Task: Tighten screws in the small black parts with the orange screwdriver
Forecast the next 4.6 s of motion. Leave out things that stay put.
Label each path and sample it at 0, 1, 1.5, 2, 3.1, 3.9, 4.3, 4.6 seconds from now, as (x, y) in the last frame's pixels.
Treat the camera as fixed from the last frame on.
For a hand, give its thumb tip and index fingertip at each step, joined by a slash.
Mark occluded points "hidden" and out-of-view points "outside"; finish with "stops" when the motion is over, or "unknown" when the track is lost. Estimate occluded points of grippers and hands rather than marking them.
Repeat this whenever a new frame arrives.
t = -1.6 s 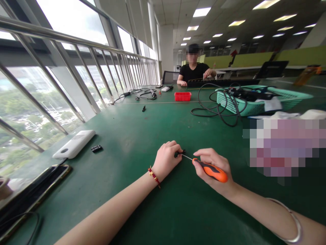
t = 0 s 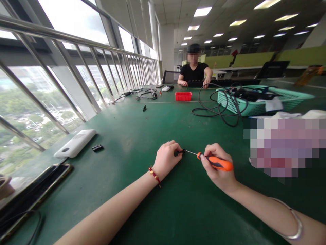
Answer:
orange and black screwdriver: (213, 161) (209, 153) (211, 156) (213, 161) (213, 164) (213, 164) (210, 154) (215, 163)
right hand: (202, 156)/(208, 160) (201, 156)/(208, 144) (200, 156)/(209, 141) (199, 156)/(209, 141) (199, 157)/(200, 155) (199, 157)/(209, 141) (201, 157)/(211, 142) (201, 156)/(203, 151)

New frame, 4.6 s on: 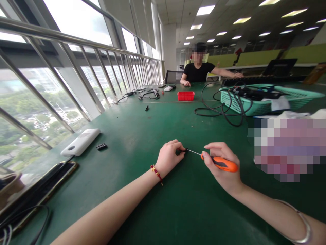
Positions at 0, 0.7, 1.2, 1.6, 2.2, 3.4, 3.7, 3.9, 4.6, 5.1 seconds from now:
orange and black screwdriver: (218, 162) (218, 163) (219, 161) (219, 161) (218, 161) (201, 155) (201, 156) (200, 156) (201, 154) (209, 145)
small black plastic part: (181, 151) (182, 152) (182, 152) (181, 152) (181, 151) (187, 153) (187, 152) (188, 152) (188, 154) (190, 158)
left hand: (183, 153)/(184, 154) (183, 154)/(184, 154) (183, 154)/(184, 155) (183, 153)/(184, 154) (183, 153)/(183, 154) (190, 156)/(189, 155) (190, 155)/(190, 153) (187, 152)/(187, 151) (189, 156)/(190, 154) (191, 160)/(192, 160)
right hand: (204, 155)/(206, 150) (204, 155)/(211, 142) (203, 154)/(207, 149) (204, 154)/(208, 147) (205, 154)/(205, 152) (195, 157)/(195, 154) (196, 157)/(194, 154) (195, 157)/(193, 154) (195, 155)/(192, 153) (203, 146)/(201, 142)

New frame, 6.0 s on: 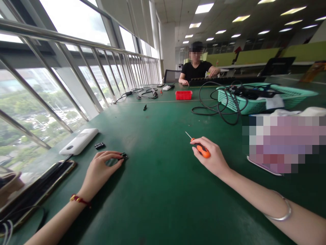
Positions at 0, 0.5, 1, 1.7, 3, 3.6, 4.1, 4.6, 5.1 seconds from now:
orange and black screwdriver: (200, 148) (199, 148) (198, 149) (198, 149) (205, 174) (206, 170) (205, 169) (203, 171) (201, 176)
small black plastic part: (121, 157) (113, 158) (112, 159) hidden (177, 155) stops
left hand: (124, 161)/(122, 160) (114, 160)/(112, 159) (114, 160)/(111, 159) unknown
right hand: (195, 149)/(192, 146) (194, 150)/(191, 148) (194, 151)/(190, 148) (194, 152)/(190, 149) (194, 171)/(197, 172) (195, 166)/(198, 167) (194, 165)/(196, 159) (193, 166)/(196, 160) (191, 170)/(192, 163)

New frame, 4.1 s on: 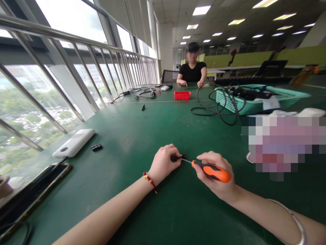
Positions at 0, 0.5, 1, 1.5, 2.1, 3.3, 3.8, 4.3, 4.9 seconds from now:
orange and black screwdriver: (208, 170) (206, 173) (204, 177) (201, 174) (204, 182) (204, 181) (200, 175) (205, 180) (200, 172)
right hand: (196, 166)/(199, 161) (195, 168)/(199, 162) (193, 172)/(195, 165) (194, 173)/(195, 166) (193, 174)/(192, 169) (193, 174)/(192, 169) (194, 176)/(194, 167) stops

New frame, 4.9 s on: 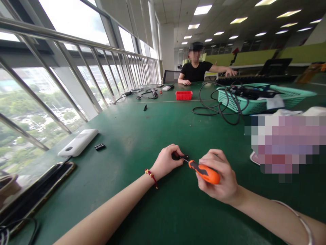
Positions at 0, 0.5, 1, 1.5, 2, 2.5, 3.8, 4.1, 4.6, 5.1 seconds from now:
orange and black screwdriver: (203, 171) (221, 170) (222, 170) (222, 171) (221, 169) (223, 170) (222, 164) (222, 165) stops
right hand: (197, 174)/(199, 166) (209, 168)/(213, 168) (210, 168)/(215, 168) (211, 168)/(216, 168) (210, 167)/(216, 167) (210, 167)/(215, 167) (211, 162)/(217, 160) (210, 165)/(216, 160) (210, 166)/(217, 166) (210, 168)/(217, 163)

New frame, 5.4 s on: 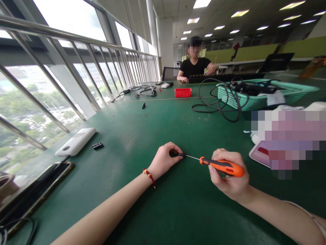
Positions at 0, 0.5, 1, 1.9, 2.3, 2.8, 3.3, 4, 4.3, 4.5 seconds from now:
orange and black screwdriver: (219, 165) (219, 165) (221, 165) (219, 159) (218, 161) (217, 163) (207, 152) (200, 162) stops
left hand: (182, 157)/(181, 155) (182, 157)/(181, 155) (182, 156)/(182, 155) (182, 158)/(181, 157) (182, 158)/(181, 157) (177, 153)/(178, 152) (181, 154)/(181, 154) (186, 166)/(186, 166) (186, 167)/(185, 166) (184, 165)/(184, 164)
right hand: (210, 168)/(215, 163) (208, 167)/(215, 164) (211, 166)/(217, 162) (210, 162)/(217, 152) (208, 163)/(213, 155) (208, 164)/(207, 156) (201, 155)/(197, 152) (195, 165)/(192, 163) stops

